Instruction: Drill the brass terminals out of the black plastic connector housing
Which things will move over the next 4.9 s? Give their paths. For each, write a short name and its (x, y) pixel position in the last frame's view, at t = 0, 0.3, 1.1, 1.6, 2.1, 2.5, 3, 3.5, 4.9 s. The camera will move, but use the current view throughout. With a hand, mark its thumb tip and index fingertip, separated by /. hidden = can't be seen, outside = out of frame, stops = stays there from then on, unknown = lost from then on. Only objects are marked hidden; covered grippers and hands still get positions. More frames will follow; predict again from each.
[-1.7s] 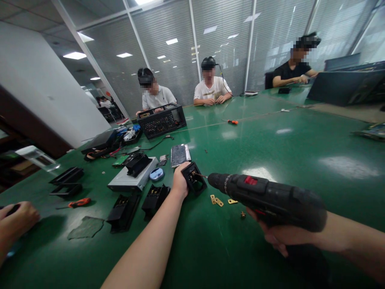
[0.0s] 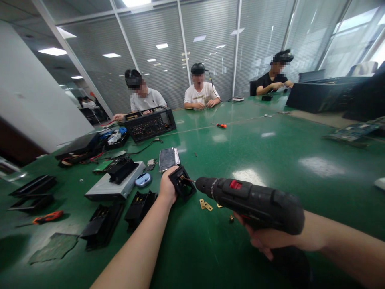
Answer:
right hand: (253, 259)/(233, 226) (249, 254)/(235, 226) (254, 257)/(217, 208) (257, 260)/(236, 227) (252, 255)/(230, 223) (246, 253)/(232, 226) (241, 239)/(238, 221) (253, 248)/(239, 226) (254, 257)/(235, 218)

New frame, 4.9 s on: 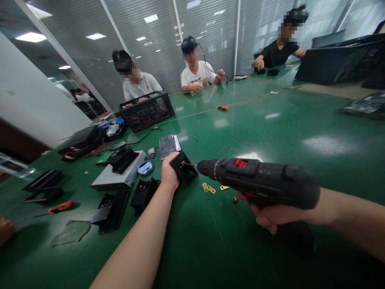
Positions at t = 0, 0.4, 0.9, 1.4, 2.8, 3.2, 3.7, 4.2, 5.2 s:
right hand: (257, 233)/(238, 199) (257, 229)/(244, 203) (256, 231)/(244, 201) (256, 227)/(242, 206) stops

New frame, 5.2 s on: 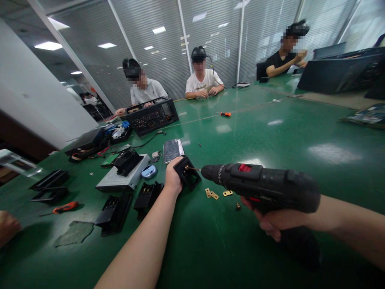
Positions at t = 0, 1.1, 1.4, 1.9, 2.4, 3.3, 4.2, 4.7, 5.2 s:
black cordless drill: (265, 185) (265, 186) (266, 185) (263, 185) (260, 186) (256, 185) (260, 186) (260, 186) (244, 182)
right hand: (260, 234)/(246, 212) (262, 233)/(246, 212) (262, 232)/(247, 211) (261, 235)/(245, 211) (258, 237)/(245, 210) (259, 240)/(245, 211) (260, 237)/(245, 208) (259, 236)/(248, 208) (255, 246)/(242, 209)

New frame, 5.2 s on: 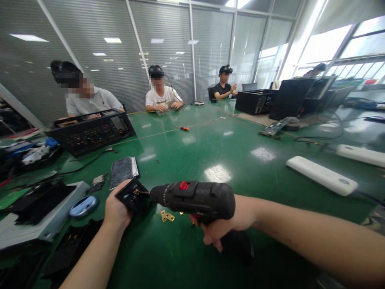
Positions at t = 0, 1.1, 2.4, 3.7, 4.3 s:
black cordless drill: (197, 199) (203, 202) (210, 203) stops
right hand: (207, 270)/(198, 229) (212, 273)/(199, 229) (208, 258)/(201, 233) (211, 256)/(202, 231) (209, 261)/(202, 231)

